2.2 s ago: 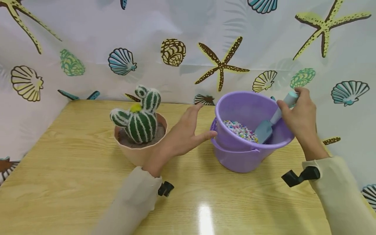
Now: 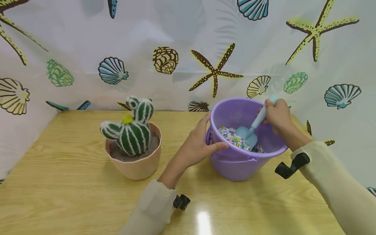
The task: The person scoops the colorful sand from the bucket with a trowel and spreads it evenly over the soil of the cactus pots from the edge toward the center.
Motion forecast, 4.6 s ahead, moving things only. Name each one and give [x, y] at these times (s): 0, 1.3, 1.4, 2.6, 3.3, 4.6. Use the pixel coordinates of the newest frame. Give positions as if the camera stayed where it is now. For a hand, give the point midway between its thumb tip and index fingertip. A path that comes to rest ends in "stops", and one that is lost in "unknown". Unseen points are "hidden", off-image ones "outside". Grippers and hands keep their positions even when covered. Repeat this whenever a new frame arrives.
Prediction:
light blue plastic trowel: [256, 123] [253, 123] [253, 123] [254, 116] [254, 114] [252, 110]
left hand: [208, 126] [210, 126] [209, 126] [209, 127] [207, 126] [186, 137]
right hand: [248, 104] [245, 104] [245, 104] [254, 99] [256, 97] [260, 96]

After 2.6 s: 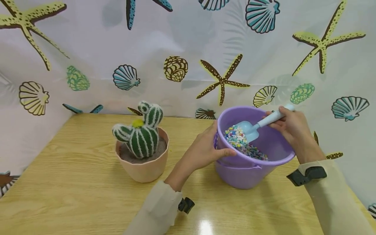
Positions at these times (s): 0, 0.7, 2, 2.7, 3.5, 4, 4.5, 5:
light blue plastic trowel: [260, 124] [260, 121] [258, 118] [247, 117] [233, 118] [226, 119] [220, 118] [217, 119]
left hand: [216, 132] [214, 132] [194, 141] [178, 149] [155, 162] [129, 157] [119, 146] [127, 144]
right hand: [260, 107] [262, 106] [266, 105] [255, 104] [242, 105] [237, 106] [231, 105] [228, 105]

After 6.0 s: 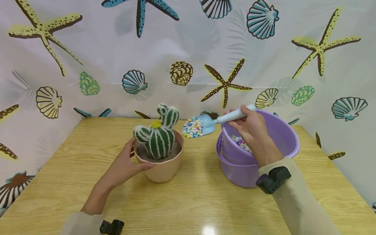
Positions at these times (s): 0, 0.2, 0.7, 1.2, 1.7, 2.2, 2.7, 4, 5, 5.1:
light blue plastic trowel: [217, 121] [215, 121] [210, 122] [204, 125] [202, 127] [200, 125] [199, 124] [217, 118] [259, 110] [262, 111]
right hand: [228, 107] [226, 106] [219, 105] [211, 107] [207, 108] [201, 105] [198, 103] [223, 97] [268, 93] [271, 93]

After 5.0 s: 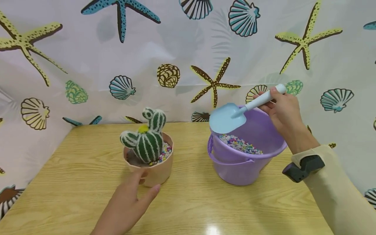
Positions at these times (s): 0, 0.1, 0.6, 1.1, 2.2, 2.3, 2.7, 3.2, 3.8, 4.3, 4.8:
light blue plastic trowel: [246, 108] [249, 109] [263, 112] [262, 118] [262, 123] [263, 122] [263, 123] [270, 120] [271, 123] [267, 128] [264, 130]
purple nested buckets: [244, 144] [244, 144] [244, 144] [244, 144] [245, 145] [245, 145] [249, 145] [258, 145] [262, 145] stops
left hand: [150, 169] [157, 168] [185, 152] [197, 136] [209, 132] [210, 132] [214, 133] [222, 133] [224, 132] stops
right hand: [253, 90] [256, 90] [268, 94] [264, 100] [258, 102] [258, 101] [257, 102] [261, 100] [260, 103] [260, 107] [257, 107]

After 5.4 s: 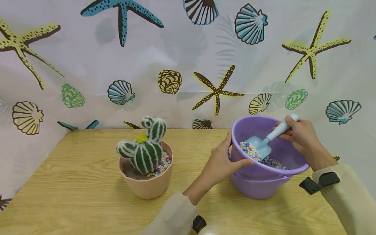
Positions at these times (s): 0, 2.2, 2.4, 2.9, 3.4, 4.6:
light blue plastic trowel: [268, 138] [279, 128] [278, 127] [275, 127] [266, 127] [236, 125]
left hand: [228, 140] [211, 144] [206, 145] [195, 149] [180, 155] [142, 169]
right hand: [265, 117] [282, 112] [281, 111] [279, 111] [272, 111] [246, 110]

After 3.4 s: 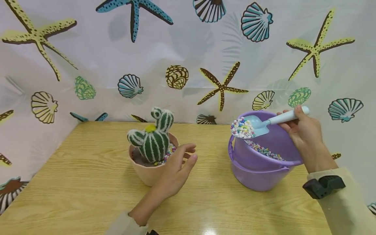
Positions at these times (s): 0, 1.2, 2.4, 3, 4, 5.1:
light blue plastic trowel: [269, 122] [240, 120] [214, 124] [204, 130] [199, 133] [199, 128]
left hand: [186, 146] [151, 158] [129, 139] [137, 146] [143, 149] [139, 150]
right hand: [275, 107] [249, 105] [224, 108] [214, 113] [206, 114] [203, 106]

